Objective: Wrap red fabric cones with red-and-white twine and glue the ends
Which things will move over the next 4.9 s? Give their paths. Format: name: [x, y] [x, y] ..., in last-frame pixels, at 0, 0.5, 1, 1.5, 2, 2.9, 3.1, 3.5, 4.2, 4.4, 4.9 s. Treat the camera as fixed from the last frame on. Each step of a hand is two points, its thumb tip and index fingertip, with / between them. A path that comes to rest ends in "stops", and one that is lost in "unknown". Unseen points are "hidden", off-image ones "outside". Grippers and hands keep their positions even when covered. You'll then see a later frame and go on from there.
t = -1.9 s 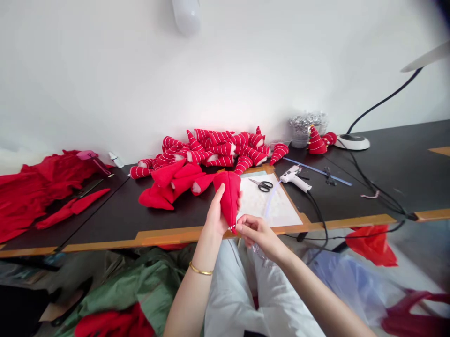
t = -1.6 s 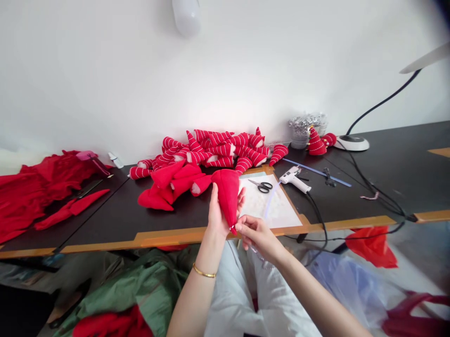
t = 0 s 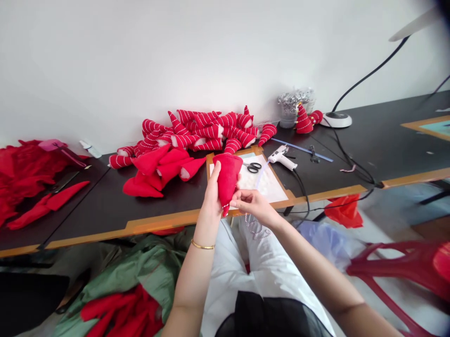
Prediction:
red stuffed fabric cone: [228, 179] [222, 177] [224, 172] [221, 175] [223, 177] [225, 181] [225, 183] [222, 180] [231, 196] [234, 206] [221, 242]
left hand: [219, 162]/[237, 169] [210, 164]/[227, 164] [213, 164]/[203, 160] [220, 171]/[210, 165] [222, 170]/[210, 163] [217, 162]/[230, 170] [217, 163]/[233, 167] [213, 166]/[223, 166] unknown
right hand: [230, 203]/[233, 207] [231, 198]/[229, 200] [228, 196]/[230, 200] [225, 199]/[226, 204] [232, 196]/[233, 198] [228, 205]/[233, 204] [229, 203]/[233, 204] [237, 191]/[238, 198] [237, 183]/[240, 188] [236, 185]/[235, 187] [233, 197]/[228, 203]

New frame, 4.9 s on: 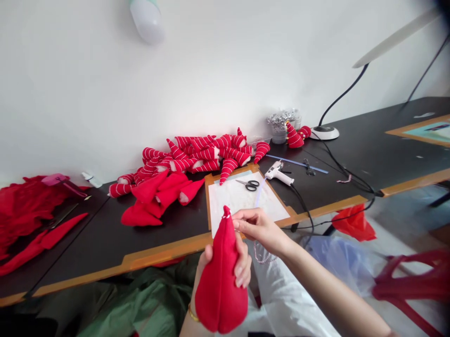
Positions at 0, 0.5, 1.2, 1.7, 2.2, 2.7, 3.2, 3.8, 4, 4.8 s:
red stuffed fabric cone: [222, 276] [231, 227] [221, 203] [219, 200] [218, 200] [218, 200] [217, 202] [220, 206] [221, 206] [224, 210]
left hand: [206, 244]/[239, 253] [241, 235]/[235, 218] [231, 211]/[235, 212] [230, 209]/[237, 207] [226, 208]/[234, 207] [228, 209]/[233, 204] [227, 203]/[202, 188] [208, 190]/[228, 187] [207, 192]/[230, 184] [218, 192]/[215, 187]
right hand: [231, 223]/[227, 229] [244, 212]/[245, 221] [245, 211]/[245, 219] [238, 216]/[241, 217] [241, 210]/[242, 215] [236, 217]/[249, 223] [225, 231]/[228, 230] [229, 225]/[230, 228] [230, 223]/[229, 228] [230, 224]/[236, 226]

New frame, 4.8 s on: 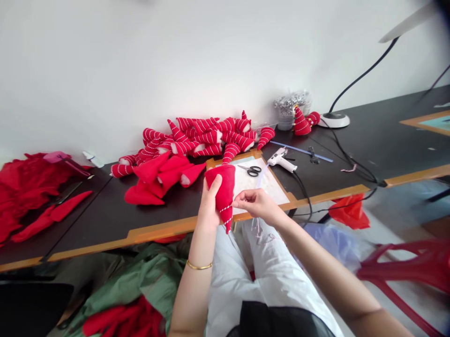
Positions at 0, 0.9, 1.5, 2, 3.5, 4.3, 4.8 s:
red stuffed fabric cone: [224, 192] [223, 196] [221, 198] [227, 198] [225, 201] stops
right hand: [230, 205]/[236, 207] [230, 199]/[232, 203] [227, 208]/[232, 213] [233, 201]/[237, 207] [236, 198]/[238, 205] [239, 196]/[241, 203] [233, 202]/[236, 207]

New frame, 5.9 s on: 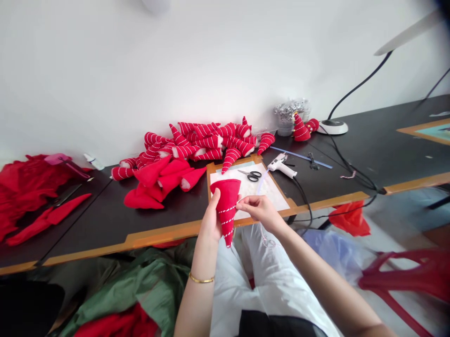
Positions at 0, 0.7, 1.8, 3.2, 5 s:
red-and-white twine: [263, 238] [264, 240] [239, 202] [238, 202] [233, 206]
left hand: [218, 187]/[231, 189] [219, 190]/[217, 185] [219, 191]/[220, 186] [216, 191]/[228, 191] unknown

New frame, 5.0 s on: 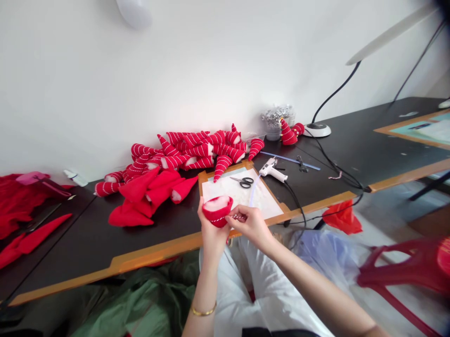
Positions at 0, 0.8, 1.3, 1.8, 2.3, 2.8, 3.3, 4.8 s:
red stuffed fabric cone: hidden [224, 231] [228, 229] [223, 223] [221, 232] [146, 163] [205, 181] [213, 187]
red-and-white twine: [226, 218] [236, 212] [233, 211] [228, 218] [229, 209] [220, 199] [235, 198] [240, 202]
right hand: [225, 218]/[229, 221] [234, 212]/[237, 218] [233, 209]/[237, 215] [227, 218]/[230, 219] [225, 208]/[231, 213] [73, 90]/[110, 106] [207, 158]/[212, 165] [217, 171]/[216, 171]

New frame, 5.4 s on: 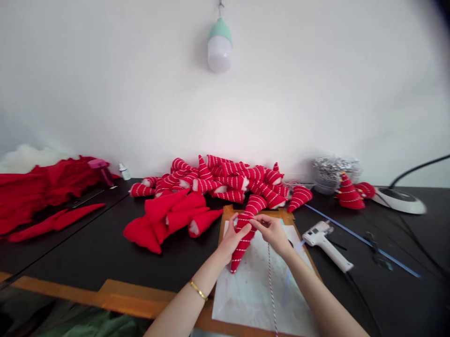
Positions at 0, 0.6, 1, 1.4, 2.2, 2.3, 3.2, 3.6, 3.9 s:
red stuffed fabric cone: [243, 238] [242, 237] [242, 237] [246, 237] [243, 244] [244, 244] [265, 214] [266, 215] [264, 218]
red-and-white twine: [271, 279] [277, 284] [281, 288] [283, 288] [284, 289] [283, 288] [287, 288] [287, 288] [285, 279]
left hand: [250, 224]/[240, 215] [243, 218]/[247, 224] [242, 218]/[248, 224] [233, 210]/[236, 208] [238, 213]/[240, 220] [238, 213]/[242, 219] [257, 232]/[260, 225] [259, 243]/[262, 226] [255, 232]/[258, 225]
right hand: [250, 219]/[251, 224] [253, 221]/[251, 216] [253, 219]/[253, 221] [254, 218]/[254, 223] [254, 219]/[252, 221] [253, 220]/[252, 224] [276, 207]/[281, 215] stops

